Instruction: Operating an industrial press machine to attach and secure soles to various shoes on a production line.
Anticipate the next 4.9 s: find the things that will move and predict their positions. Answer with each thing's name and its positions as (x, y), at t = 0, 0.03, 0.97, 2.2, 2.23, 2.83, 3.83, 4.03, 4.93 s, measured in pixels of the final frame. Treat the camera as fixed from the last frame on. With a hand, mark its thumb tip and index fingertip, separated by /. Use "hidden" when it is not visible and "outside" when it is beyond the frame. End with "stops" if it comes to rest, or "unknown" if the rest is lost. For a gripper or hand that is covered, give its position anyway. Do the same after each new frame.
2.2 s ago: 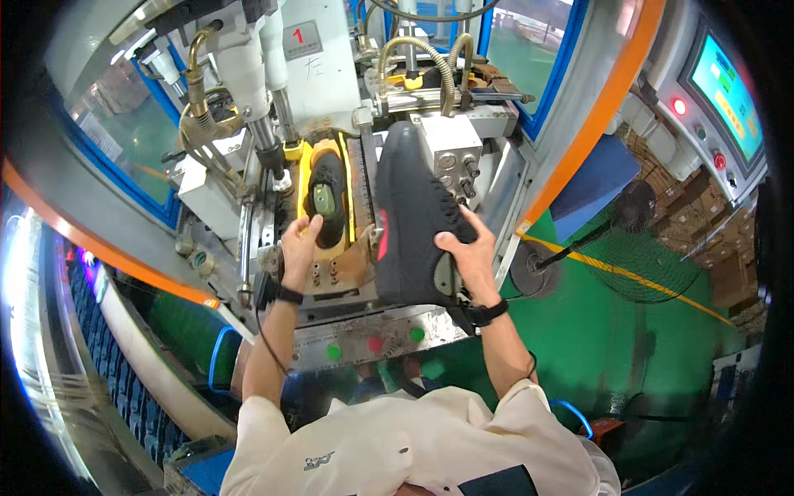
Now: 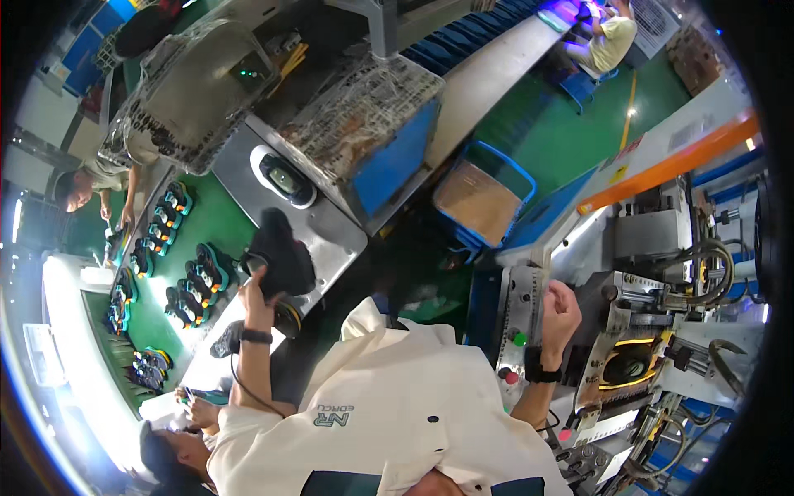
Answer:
black shoe with red mark on a green last: (280, 254) (277, 250) hidden hidden hidden hidden (259, 195) stops
press arm with steel ram: (701, 360) (701, 360) (701, 360) (690, 324) (692, 328) (689, 358) hidden hidden (649, 490)
left hand: (267, 269)/(268, 268) (258, 256)/(260, 256) (444, 301)/(454, 292) (474, 339)/(503, 329) (474, 339)/(503, 329) (477, 335)/(507, 328) (341, 202)/(341, 176) (392, 224)/(405, 208) (563, 489)/(568, 480)
right hand: (553, 297)/(556, 285) (549, 292)/(551, 279) (674, 464)/(671, 436) (734, 361)/(732, 361) (732, 369)/(731, 365) (734, 366)/(737, 360) (719, 393)/(715, 390) (633, 351)/(646, 343) (497, 495)/(497, 492)

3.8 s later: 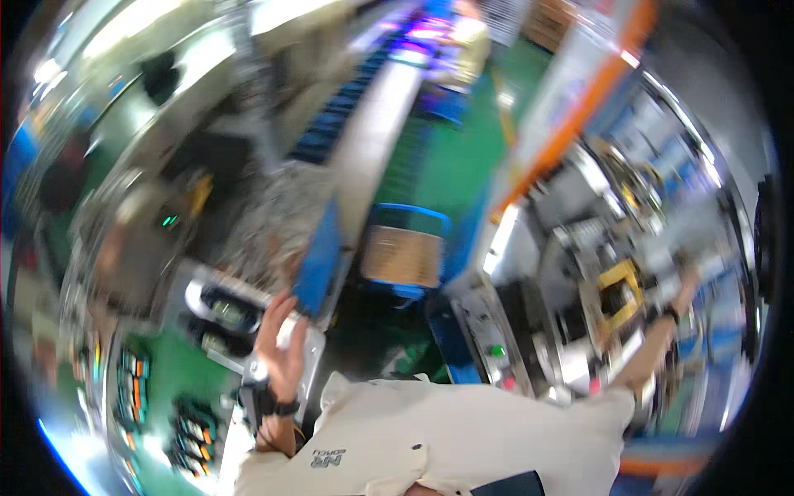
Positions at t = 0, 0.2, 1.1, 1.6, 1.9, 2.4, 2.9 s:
black shoe with red mark on a green last: hidden hidden hidden (621, 347) (614, 335) (618, 370) (513, 453)
left hand: (301, 322)/(290, 300) (351, 320)/(354, 301) (621, 415)/(619, 407) (623, 357)/(613, 339) (609, 341)/(607, 326) (610, 366)/(608, 367) (494, 483)/(484, 476)
right hand: (692, 258)/(687, 259) (595, 292)/(602, 280) (572, 460)/(570, 458) (529, 483)/(528, 482) (520, 487)/(517, 486) (537, 477)/(534, 475) (563, 420)/(559, 418)

